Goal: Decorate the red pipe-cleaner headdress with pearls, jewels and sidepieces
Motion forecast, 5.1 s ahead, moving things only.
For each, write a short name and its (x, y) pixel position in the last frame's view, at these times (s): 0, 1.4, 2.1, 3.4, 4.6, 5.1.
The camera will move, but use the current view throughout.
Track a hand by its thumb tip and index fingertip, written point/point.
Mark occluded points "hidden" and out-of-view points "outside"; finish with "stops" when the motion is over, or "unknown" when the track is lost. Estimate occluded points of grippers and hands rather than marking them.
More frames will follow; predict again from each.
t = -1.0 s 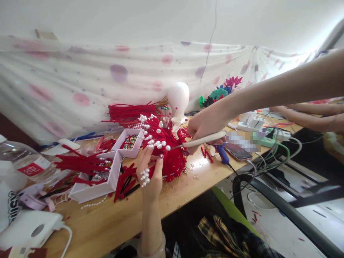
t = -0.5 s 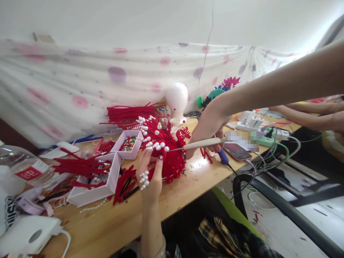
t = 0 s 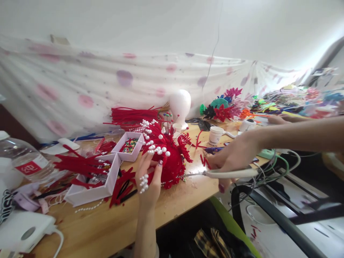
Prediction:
pale-handled scissors: hidden (229, 172) (230, 179) (195, 162) (179, 149) (191, 156)
left hand: (160, 161)/(159, 155) (161, 162)/(158, 160) (161, 160)/(160, 160) (161, 160)/(163, 161) (160, 162)/(159, 148) (158, 162)/(156, 150)

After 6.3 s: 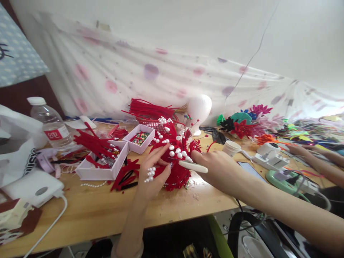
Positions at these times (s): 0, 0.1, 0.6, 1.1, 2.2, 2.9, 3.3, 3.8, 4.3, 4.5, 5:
pale-handled scissors: (189, 166) (198, 165) (202, 165) (194, 162) (202, 172) (188, 172) (190, 176) (189, 176) (185, 174) (186, 174) (179, 172)
left hand: (168, 163)/(170, 149) (167, 163)/(169, 150) (169, 162)/(169, 158) (172, 159)/(168, 156) (172, 160)/(166, 148) (171, 161)/(165, 148) (171, 162)/(164, 144) (172, 161)/(164, 145) (173, 161)/(162, 145) stops
right hand: (202, 163)/(198, 165) (202, 164)/(201, 166) (209, 164)/(205, 167) (201, 161)/(201, 163) (214, 170)/(210, 170) (201, 166)/(198, 168) (202, 167)/(200, 169) (202, 167)/(198, 169) (203, 164)/(198, 168) (202, 162)/(197, 165) (194, 159)/(194, 164)

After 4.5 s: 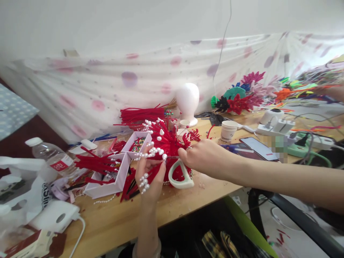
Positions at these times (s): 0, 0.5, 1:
pale-handled scissors: (180, 169) (173, 169) (175, 168)
right hand: (192, 153)/(189, 157) (184, 153)/(186, 157) (187, 154)/(186, 158)

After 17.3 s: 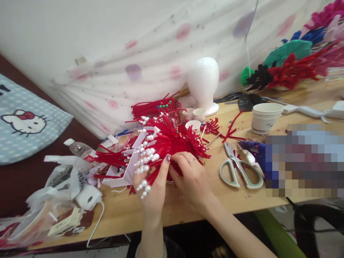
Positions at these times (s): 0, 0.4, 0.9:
left hand: (165, 156)/(161, 156) (163, 159)/(148, 151) (147, 163)/(135, 155)

